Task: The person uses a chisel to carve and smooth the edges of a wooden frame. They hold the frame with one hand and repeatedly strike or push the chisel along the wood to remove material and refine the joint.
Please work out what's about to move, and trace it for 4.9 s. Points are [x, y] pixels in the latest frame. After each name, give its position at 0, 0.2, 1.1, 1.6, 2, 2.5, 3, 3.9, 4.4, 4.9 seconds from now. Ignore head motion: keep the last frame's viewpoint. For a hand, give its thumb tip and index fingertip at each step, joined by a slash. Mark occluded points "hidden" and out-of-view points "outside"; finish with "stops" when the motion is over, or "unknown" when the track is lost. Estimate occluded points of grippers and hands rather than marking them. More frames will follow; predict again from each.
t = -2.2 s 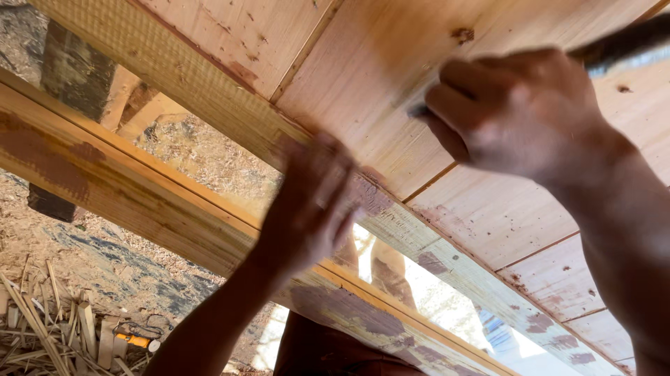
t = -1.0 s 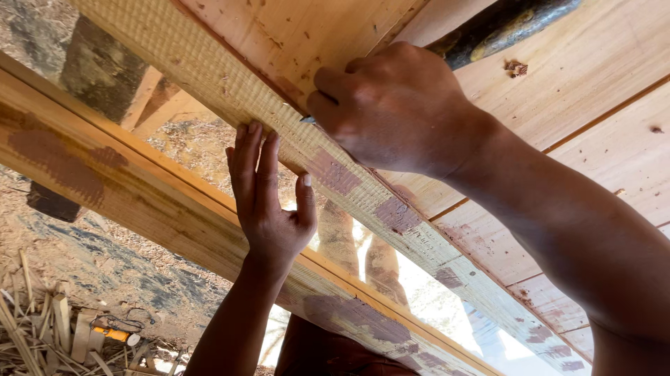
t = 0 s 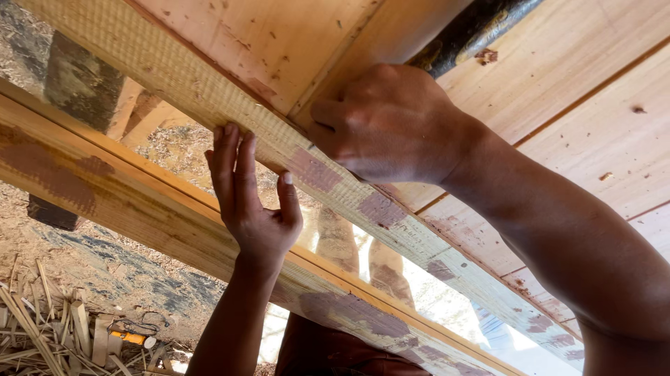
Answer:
chisel with black and yellow handle: [421, 69] [456, 100] [557, 120] [474, 119] [515, 168] [508, 159] [517, 167] [479, 264] [472, 246] [466, 248]
left hand: [283, 170]/[247, 133] [286, 170]/[251, 135] [388, 217]/[380, 183] [351, 225]/[350, 207] [341, 190]/[330, 163] [344, 189]/[331, 162] [343, 191]/[332, 165] [355, 224]/[361, 233] [486, 266]/[495, 239] [493, 275]/[492, 243]
right hand: [346, 110]/[367, 125] [367, 142]/[388, 150] [454, 138]/[457, 159] [390, 149]/[397, 161] [430, 197]/[442, 203] [421, 188]/[437, 196] [438, 190]/[441, 199] [482, 288]/[478, 255] [476, 268]/[479, 244] [481, 268]/[483, 246]

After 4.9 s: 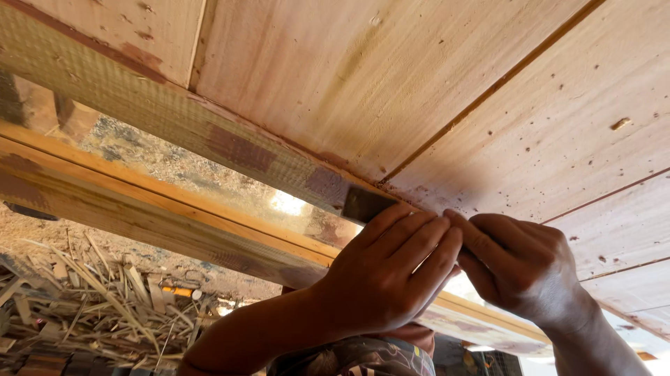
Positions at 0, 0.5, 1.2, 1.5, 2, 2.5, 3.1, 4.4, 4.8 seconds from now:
chisel with black and yellow handle: [431, 232] [429, 218] [428, 218] [432, 221] [437, 220] [456, 215] [439, 211] stops
left hand: [453, 267]/[451, 231] [451, 241]/[443, 206] [452, 235]/[440, 206] [454, 233]/[444, 205] [459, 231]/[448, 203] [451, 241]/[468, 202] [435, 227]/[442, 192] [450, 223]/[450, 195] [445, 222]/[444, 192]
right hand: [455, 250]/[457, 225] [448, 244]/[449, 213] [448, 242]/[448, 210] [454, 243]/[452, 214] [460, 242]/[454, 210] [472, 235]/[483, 207] [464, 234]/[463, 207] [469, 231]/[466, 207] [461, 231]/[457, 200]

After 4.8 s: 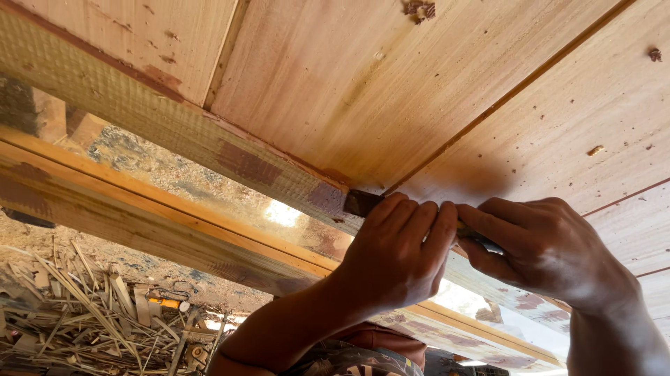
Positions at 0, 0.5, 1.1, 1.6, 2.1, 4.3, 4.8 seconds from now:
chisel with black and yellow handle: [440, 223] [425, 219] [420, 222] [413, 221] [407, 224] hidden outside
left hand: [442, 234]/[442, 206] [432, 231]/[431, 203] [425, 238]/[425, 205] [422, 240]/[416, 212] [402, 242]/[406, 217] unknown
right hand: [456, 242]/[453, 213] [444, 240]/[444, 212] [440, 242]/[440, 213] [427, 241]/[427, 207] [413, 243]/[415, 213] unknown

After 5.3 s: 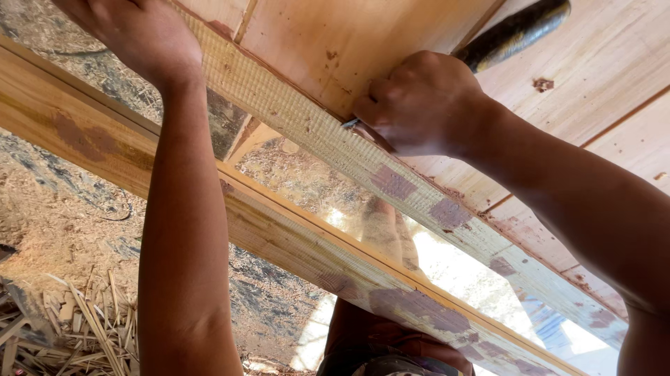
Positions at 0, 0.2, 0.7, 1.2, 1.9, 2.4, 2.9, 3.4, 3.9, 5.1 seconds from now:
chisel with black and yellow handle: [459, 65] [437, 16] [225, 37] [410, 21] [222, 37] [435, 47] [263, 50] [457, 59] [448, 63] outside
right hand: [365, 103]/[391, 106] [358, 75]/[384, 71] [241, 44]/[275, 34] [340, 76]/[372, 87] [232, 27]/[255, 21] [339, 104]/[382, 105] [272, 56]/[321, 43] [376, 103]/[403, 115] [372, 98]/[396, 116] outside

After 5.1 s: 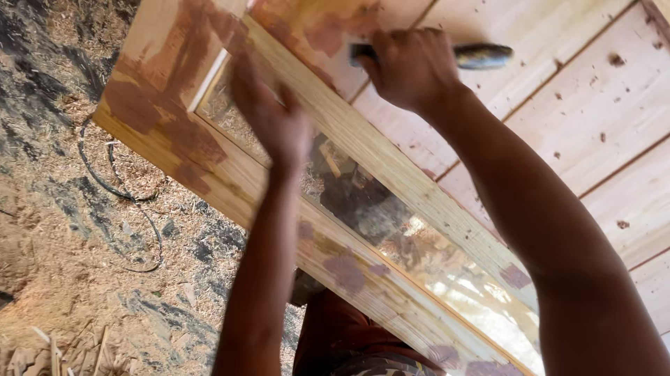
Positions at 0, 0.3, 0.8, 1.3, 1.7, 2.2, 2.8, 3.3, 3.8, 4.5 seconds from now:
chisel with black and yellow handle: [434, 56] outside outside [247, 3] [325, 15] [322, 61] [298, 59] [296, 54] [303, 50] [299, 58]
left hand: [281, 78]/[246, 51] outside outside outside outside outside outside outside outside outside
right hand: [364, 57]/[378, 55] outside outside outside [281, 2]/outside [331, 77]/[328, 53] [312, 75]/[304, 50] [313, 70]/[306, 44] [319, 67]/[308, 45] [312, 70]/[305, 46]

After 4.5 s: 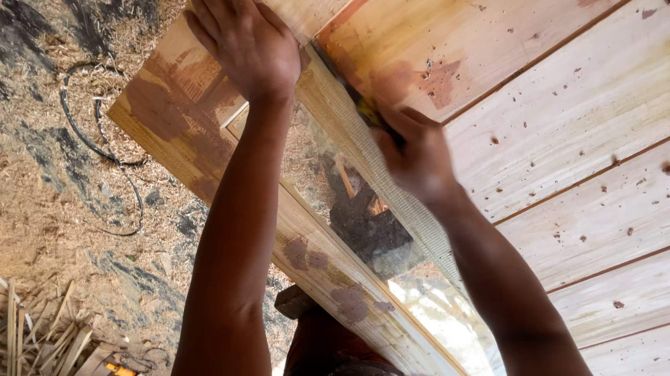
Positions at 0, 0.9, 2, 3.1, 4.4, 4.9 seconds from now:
chisel with black and yellow handle: [366, 110] [431, 71] [316, 27] [316, 31] [314, 37] [393, 11]
right hand: [378, 127]/[377, 100] [437, 80]/[440, 52] [335, 26]/[348, 24] [337, 31]/[353, 26] [340, 49]/[346, 32] [327, 65]/[325, 53]

